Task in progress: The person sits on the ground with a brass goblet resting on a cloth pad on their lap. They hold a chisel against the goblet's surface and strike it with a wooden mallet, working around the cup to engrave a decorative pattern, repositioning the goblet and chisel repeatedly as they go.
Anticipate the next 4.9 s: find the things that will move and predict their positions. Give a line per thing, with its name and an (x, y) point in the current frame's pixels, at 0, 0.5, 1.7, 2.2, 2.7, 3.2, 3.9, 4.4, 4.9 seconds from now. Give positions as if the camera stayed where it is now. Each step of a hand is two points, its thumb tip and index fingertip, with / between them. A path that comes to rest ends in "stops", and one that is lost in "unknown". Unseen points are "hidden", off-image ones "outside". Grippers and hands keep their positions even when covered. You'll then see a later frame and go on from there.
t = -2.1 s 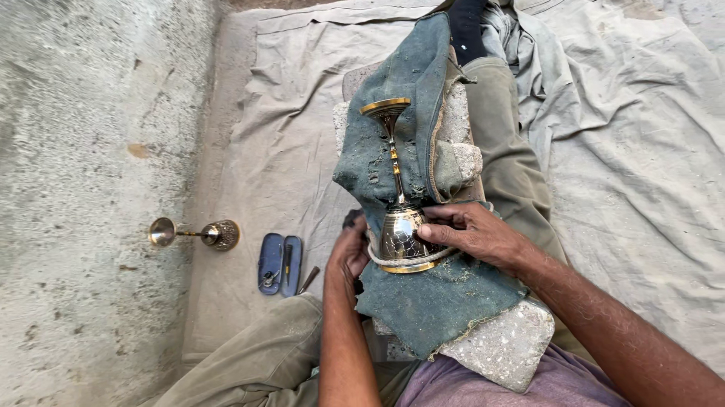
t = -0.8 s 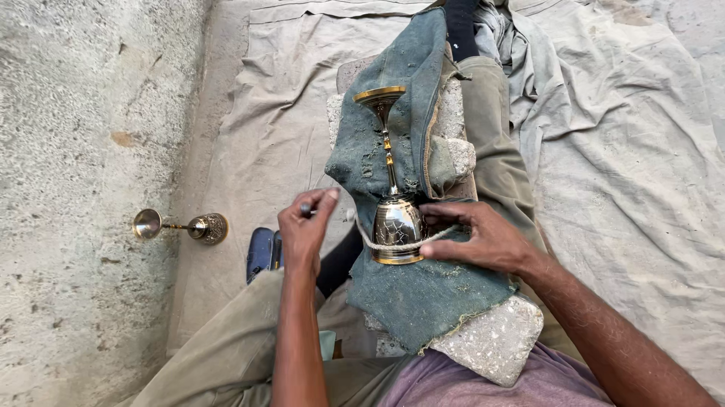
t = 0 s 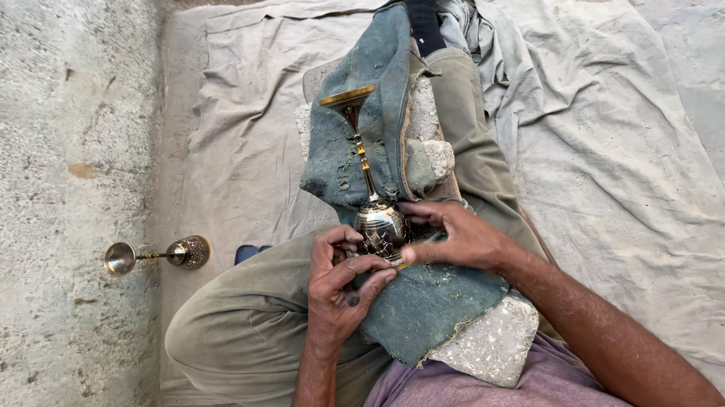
small steel chisel: (351, 296) (348, 294) (457, 226) (465, 242) (457, 244) (422, 219) (364, 230) (392, 228) (435, 213)
wooden mallet stick: hidden hidden (582, 206) (538, 242) (561, 252) (571, 217) (459, 171) (471, 184) (545, 207)
white rope loop: (402, 265) (402, 260) hidden (422, 245) stops
left hand: (394, 276)/(384, 259) (389, 275)/(383, 260) (425, 254)/(459, 218) (432, 241)/(464, 234) (418, 244)/(458, 234) (412, 246)/(419, 208) (393, 242)/(363, 218) (406, 242)/(388, 212) (423, 245)/(428, 204)
right hand: (405, 258)/(400, 208) (411, 250)/(413, 217) (553, 263)/(567, 246) (519, 246)/(536, 234) (520, 250)/(537, 241) (549, 256)/(558, 247) (554, 177)/(524, 133) (555, 182)/(519, 145) (580, 235)/(582, 219)

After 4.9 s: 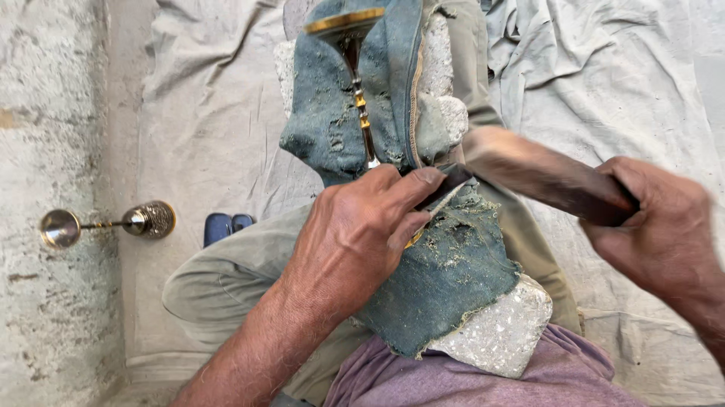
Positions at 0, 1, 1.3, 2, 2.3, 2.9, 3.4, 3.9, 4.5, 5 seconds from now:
small steel chisel: (444, 183) (474, 240) (458, 200) (466, 214) (464, 216) (417, 176) (347, 188) (383, 178) (435, 179) (458, 203)
wooden mallet stick: (553, 179) (633, 252) (621, 219) (587, 225) (525, 223) (561, 139) (512, 96) (430, 100) (583, 154) (533, 215)
left hand: (427, 221)/(437, 172) (436, 233)/(469, 232) (433, 228)/(464, 183) (436, 215)/(473, 208) (437, 207)/(475, 207) (417, 205)/(419, 160) (383, 199)/(352, 184) (400, 201)/(377, 166) (425, 209)/(432, 166) (427, 229)/(461, 193)
right hand: (588, 211)/(593, 194) (536, 208)/(564, 200) (543, 217)/(564, 205) (515, 189)/(537, 187) (511, 202)/(532, 194) (550, 194)/(553, 163) (564, 161)/(570, 114) (537, 132)/(534, 88) (561, 196)/(567, 176) (546, 235)/(560, 219)

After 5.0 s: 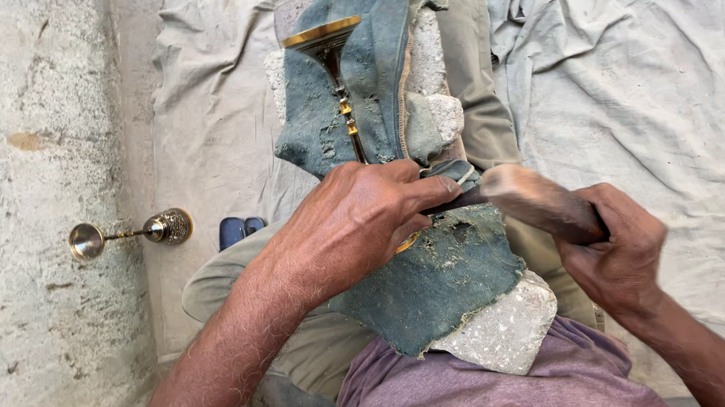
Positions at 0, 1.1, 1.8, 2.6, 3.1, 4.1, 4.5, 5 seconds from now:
small steel chisel: (455, 201) (459, 187) (439, 175) (345, 177) (362, 169) (438, 168) (399, 144) (410, 156)
wooden mallet stick: (544, 205) (579, 172) (595, 147) (543, 27) (394, 104) (636, 107) (661, 118) (563, 113)
left hand: (425, 228)/(458, 191) (431, 214)/(471, 173) (417, 207)/(438, 163) (378, 187)/(349, 171) (388, 189)/(361, 165) (419, 206)/(429, 158) (399, 186)/(396, 124) (404, 191)/(408, 139)
right hand: (558, 225)/(572, 208) (532, 194)/(549, 182) (555, 194)/(562, 171) (554, 103)/(549, 30) (531, 106)/(495, 56) (575, 200)/(588, 180) (598, 195)/(637, 127) (587, 191)/(570, 123)

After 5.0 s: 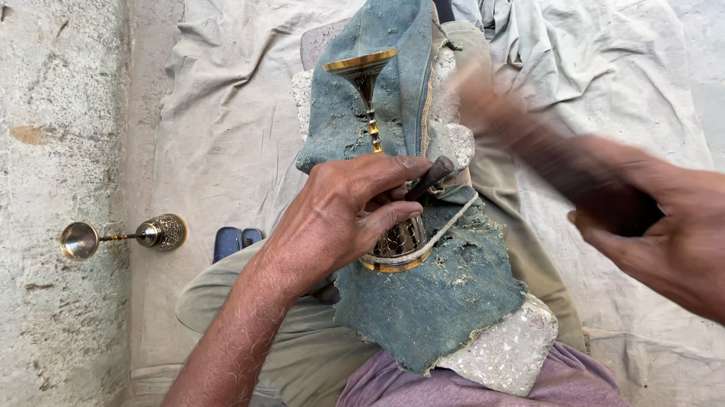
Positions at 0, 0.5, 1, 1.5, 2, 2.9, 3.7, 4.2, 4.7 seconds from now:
small steel chisel: (426, 181) (359, 178) (391, 169) (409, 168) (344, 173) (444, 184) (463, 210) (452, 193) (459, 197)
wooden mallet stick: (561, 153) (653, 78) (449, 61) (608, 139) (660, 134) (582, 192) (581, 240) (633, 187) (581, 210)
left hand: (418, 213)/(426, 166) (392, 193)/(364, 179) (408, 203)/(382, 159) (418, 206)/(409, 158) (377, 192)/(354, 171) (436, 217)/(446, 163) (438, 237)/(473, 197) (437, 225)/(458, 181) (437, 229)/(463, 185)
right hand: (581, 225)/(567, 162) (558, 146)/(580, 98) (529, 134)/(497, 58) (582, 221)/(602, 184) (586, 220)/(608, 137) (543, 247)/(549, 214) (534, 291)/(547, 259) (559, 258)/(574, 228) (555, 266)/(569, 241)

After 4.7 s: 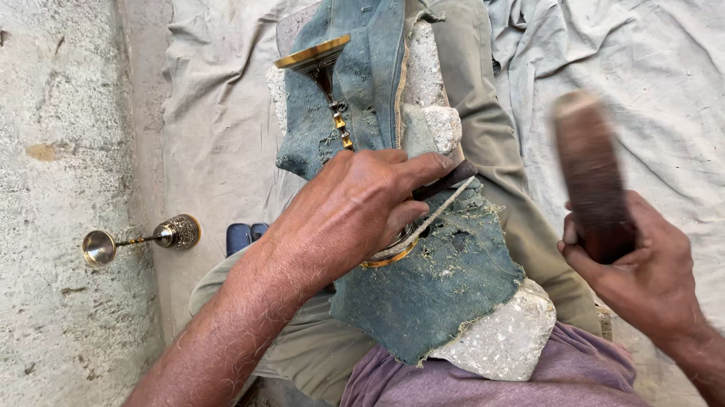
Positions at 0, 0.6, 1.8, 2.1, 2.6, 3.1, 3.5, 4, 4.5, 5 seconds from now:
engraved brass goblet: (349, 147) (349, 147) (349, 147) (349, 147) (349, 147) (349, 147) (349, 147) (349, 147) (337, 176) (348, 167)
small steel chisel: (445, 181) (463, 223) (392, 160) (357, 153) (422, 158) (455, 200) (438, 223) (390, 275) (403, 284) (365, 271)
wooden mallet stick: (594, 181) (575, 230) (528, 84) (621, 49) (574, 118) (582, 203) (649, 203) hidden hidden hidden
white rope loop: (419, 231) (419, 231) (419, 231) (419, 231) (419, 231) (419, 231) (419, 231) (396, 245) (380, 259) (391, 247)
left hand: (424, 216)/(448, 167) (428, 219)/(469, 210) (395, 196)/(387, 146) (383, 182)/(357, 152) (416, 194)/(417, 147) (426, 223)/(456, 191) (398, 228)/(436, 207) (366, 283)/(377, 253) (383, 291)/(385, 258) (366, 270)/(355, 251)
right hand: (567, 242)/(581, 215) (549, 235)/(569, 221) (583, 168)/(550, 125) (545, 118)/(555, 40) (562, 207)/(555, 163) (543, 239)/(560, 221) (552, 233)/(574, 208) (478, 233)/(482, 191) (397, 226)/(414, 177) (533, 212)/(528, 176)

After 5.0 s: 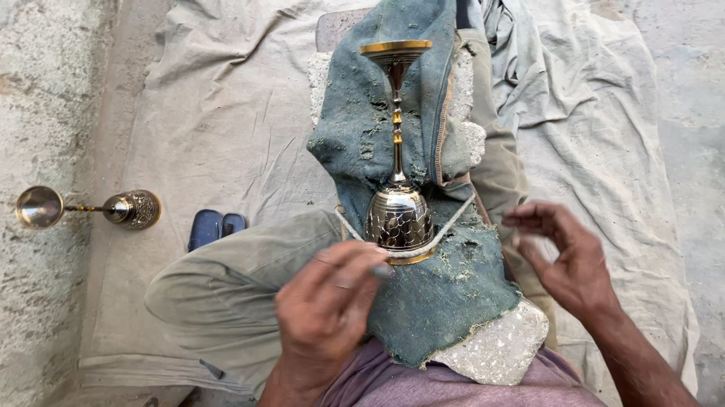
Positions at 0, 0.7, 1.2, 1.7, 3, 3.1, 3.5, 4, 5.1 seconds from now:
small steel chisel: (379, 270) (397, 197) (421, 192) (424, 199) (469, 205) (477, 218) (470, 232) (418, 203) (438, 187)
wooden mallet stick: hidden (608, 221) (638, 112) (535, 135) (655, 202) (654, 203) (661, 225) (664, 101) (624, 144)
left hand: (377, 270)/(375, 249) (414, 225)/(401, 182) (426, 224)/(414, 176) (428, 230)/(420, 190) (440, 238)/(471, 190) (443, 240)/(478, 204) (436, 252)/(470, 219) (418, 234)/(412, 193) (436, 220)/(437, 174)
right hand: (512, 242)/(512, 211) (562, 281)/(570, 227) (593, 203)/(610, 177) (589, 195)/(570, 156) (574, 237)/(592, 213) (569, 238)/(574, 216) (574, 245)/(583, 236) (577, 191)/(577, 160) (575, 217)/(602, 149)

